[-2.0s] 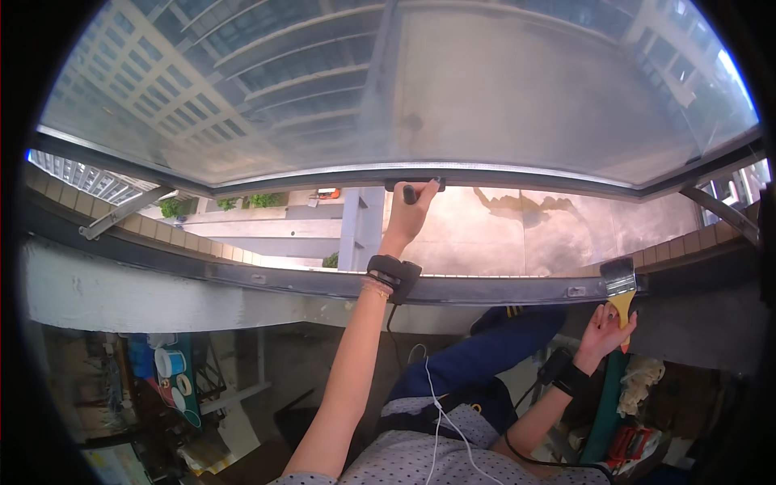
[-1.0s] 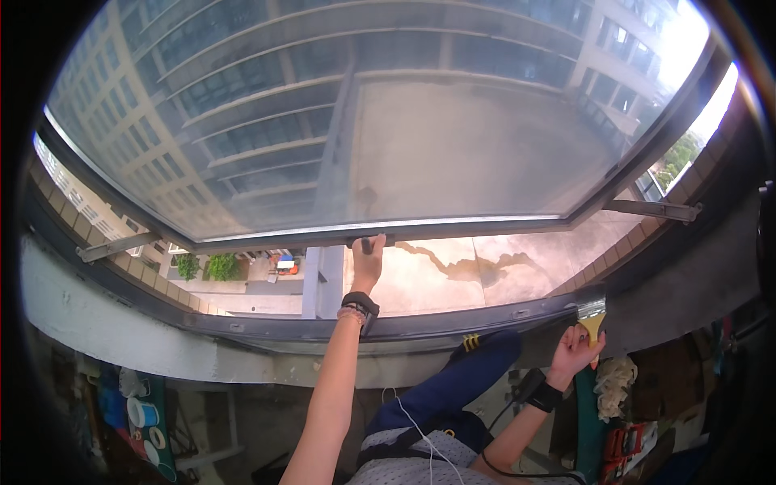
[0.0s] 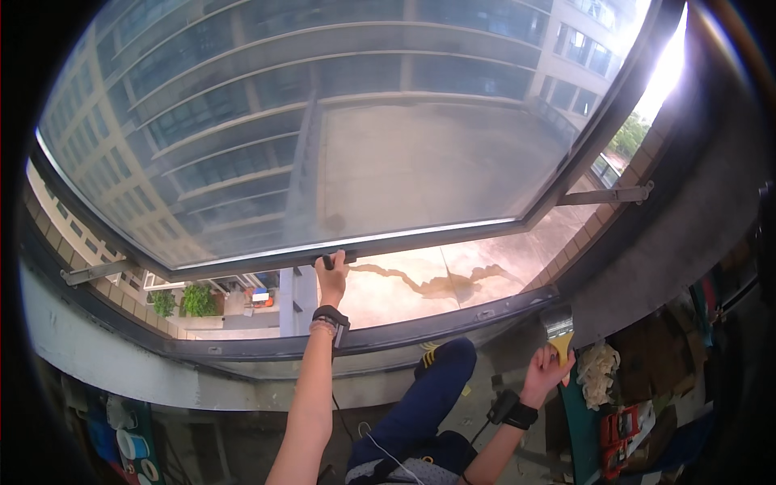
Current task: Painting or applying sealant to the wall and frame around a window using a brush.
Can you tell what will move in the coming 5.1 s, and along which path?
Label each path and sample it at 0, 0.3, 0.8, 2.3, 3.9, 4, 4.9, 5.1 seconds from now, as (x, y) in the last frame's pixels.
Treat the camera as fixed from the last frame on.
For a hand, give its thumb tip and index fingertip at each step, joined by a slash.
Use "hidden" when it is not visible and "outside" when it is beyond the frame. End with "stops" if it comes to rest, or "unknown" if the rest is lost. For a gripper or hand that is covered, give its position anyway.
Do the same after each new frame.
yellow-handled paintbrush: (560, 339) (571, 341) (596, 358) (601, 357) (596, 356) (595, 356) (584, 344) (584, 344)
hinged glass window with black handle: (339, 133) (344, 132) (343, 135) (350, 160) (345, 166) stops
left hand: (341, 250)/(342, 269) (337, 250)/(341, 263) (337, 248)/(340, 263) (339, 285)/(338, 304) (345, 308)/(337, 303) stops
right hand: (574, 350)/(560, 354) (582, 351)/(573, 351) (599, 371)/(594, 367) (605, 369)/(600, 363) (597, 368)/(590, 368) (597, 367)/(590, 368) (589, 355)/(581, 355) (589, 356)/(581, 355)

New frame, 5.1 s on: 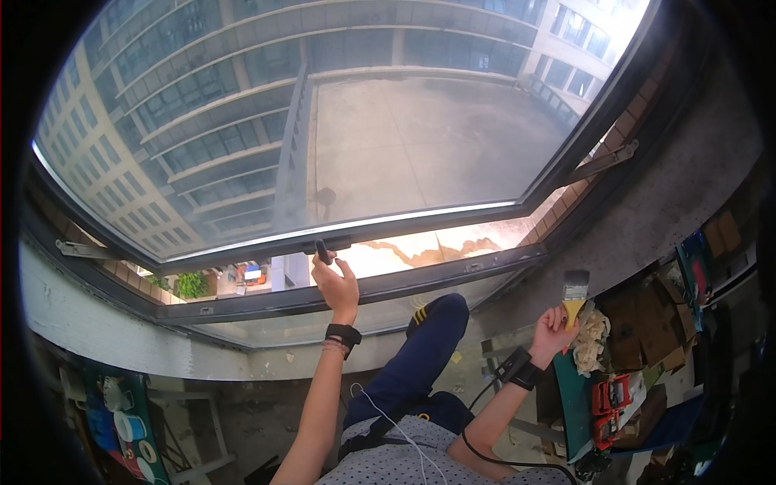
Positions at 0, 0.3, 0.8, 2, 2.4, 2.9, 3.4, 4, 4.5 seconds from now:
yellow-handled paintbrush: (574, 302) (573, 302) (571, 302) (573, 303) (569, 296) (519, 212) (383, 231) (495, 225) (473, 264)
right hand: (579, 315)/(571, 313) (579, 315)/(571, 313) (577, 316)/(570, 314) (577, 316)/(570, 316) (581, 306)/(573, 293) (527, 220)/(524, 205) (392, 228)/(385, 214) (509, 232)/(496, 232) (466, 254)/(467, 255)

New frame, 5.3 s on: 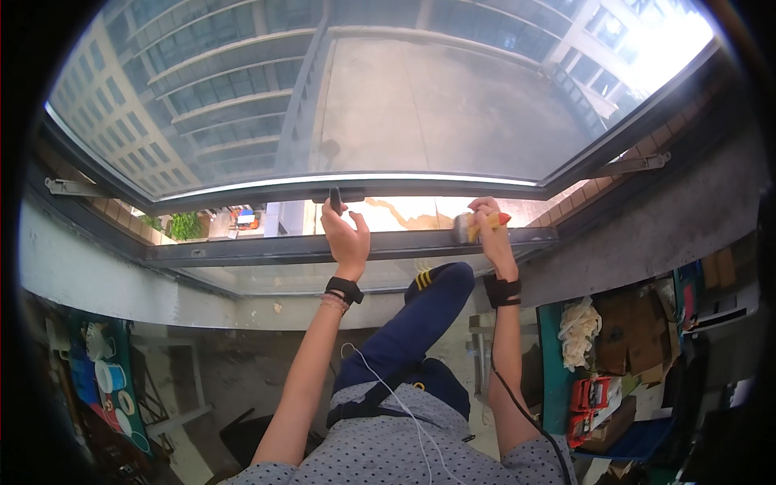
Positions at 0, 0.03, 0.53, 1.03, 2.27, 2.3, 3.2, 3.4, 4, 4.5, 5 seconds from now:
yellow-handled paintbrush: (478, 224) (481, 224) (412, 228) (506, 225) (512, 224) (517, 226) (424, 258) (428, 260) (388, 294) (461, 246) (453, 231)
hinged glass window with black handle: (355, 85) (355, 86) (361, 87) (358, 85) (367, 96) (369, 97) (386, 98) (377, 93) (370, 94) (363, 101) (367, 104)
right hand: (480, 207)/(474, 220) (483, 206)/(479, 220) (407, 208)/(418, 233) (531, 198)/(526, 219) (539, 199)/(533, 221) (542, 200)/(537, 221) (406, 250)/(417, 259) (402, 255)/(414, 266) (364, 319)/(380, 316) (436, 234)/(447, 248) (429, 217)/(438, 240)

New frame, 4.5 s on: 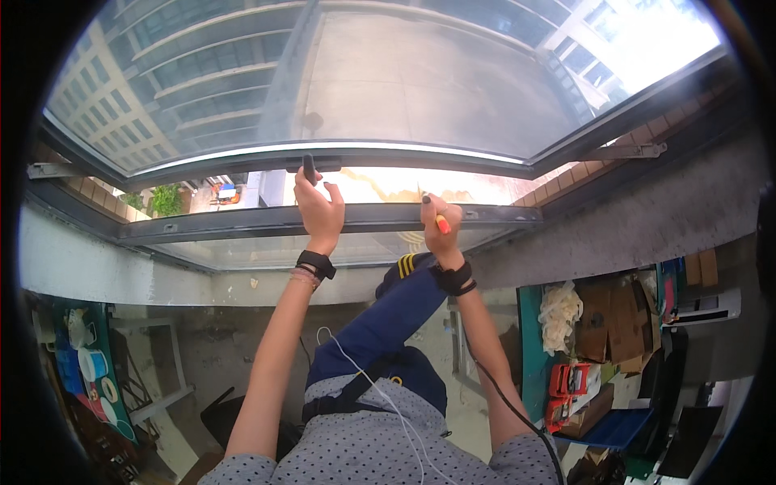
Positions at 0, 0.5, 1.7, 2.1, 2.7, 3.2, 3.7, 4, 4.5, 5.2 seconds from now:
yellow-handled paintbrush: (440, 221) (432, 204) (424, 198) (368, 199) (329, 216) (399, 200) (402, 208) (370, 211) (383, 199) (362, 210)
hinged glass window with black handle: (342, 67) (346, 70) (361, 55) (457, 17) (387, 22) (364, 40) (370, 51) (371, 54) (367, 56) (350, 60)
left hand: (327, 183)/(309, 166) (326, 184)/(309, 168) (330, 200)/(326, 186) (317, 205)/(295, 181) (303, 209)/(300, 198) (312, 198)/(312, 187) (311, 199)/(310, 187) (310, 199)/(307, 184) (308, 200)/(305, 187) (313, 200)/(310, 190)
right hand: (413, 206)/(425, 221) (406, 188)/(416, 213) (405, 177)/(411, 204) (363, 185)/(369, 203) (317, 205)/(327, 215) (382, 178)/(386, 199) (387, 183)/(386, 202) (353, 192)/(357, 206) (365, 182)/(377, 204) (340, 196)/(356, 215)

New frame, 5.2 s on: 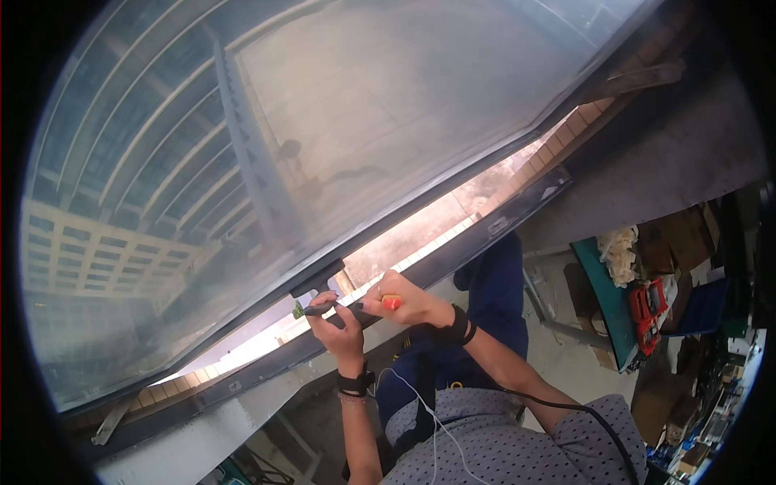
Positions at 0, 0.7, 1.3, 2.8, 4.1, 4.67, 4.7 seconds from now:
yellow-handled paintbrush: (390, 302) (446, 234) (389, 278) (391, 302) (423, 261) (432, 245) (432, 243)
hinged glass window with black handle: (273, 139) (265, 142) (196, 135) (179, 163) (179, 215) (185, 208) (185, 207)
left hand: (338, 306)/(329, 300) (340, 305)/(334, 299) (344, 303)/(334, 298) (354, 294)/(334, 284) stops
right hand: (361, 305)/(388, 307) (417, 232)/(442, 249) (369, 274)/(391, 290) (364, 298)/(381, 304) (392, 260)/(413, 273) (413, 228)/(436, 245) (405, 237)/(428, 253)

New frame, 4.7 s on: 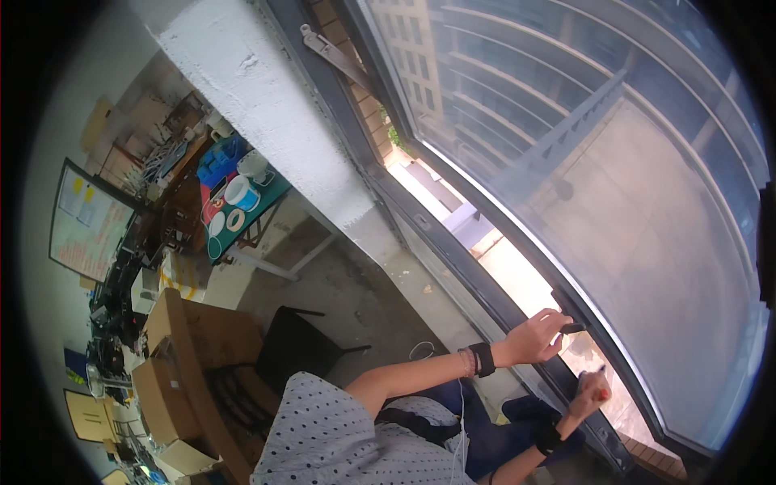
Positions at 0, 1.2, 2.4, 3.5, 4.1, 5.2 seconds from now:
yellow-handled paintbrush: (599, 393) (567, 383) (583, 376) (594, 382) (568, 366) (549, 352)
hinged glass window with black handle: (604, 167) (618, 196) (644, 233) (635, 236) (640, 233) (657, 226)
left hand: (558, 337)/(569, 321) (550, 335)/(557, 321) (547, 327)/(554, 322) (549, 331)/(556, 324) (549, 331)/(557, 324) (544, 325)/(549, 317)
right hand: (603, 371)/(589, 391) (564, 366)/(561, 376) (588, 362)/(571, 380) (587, 364)/(584, 388) (563, 350)/(558, 367) (549, 338)/(540, 354)

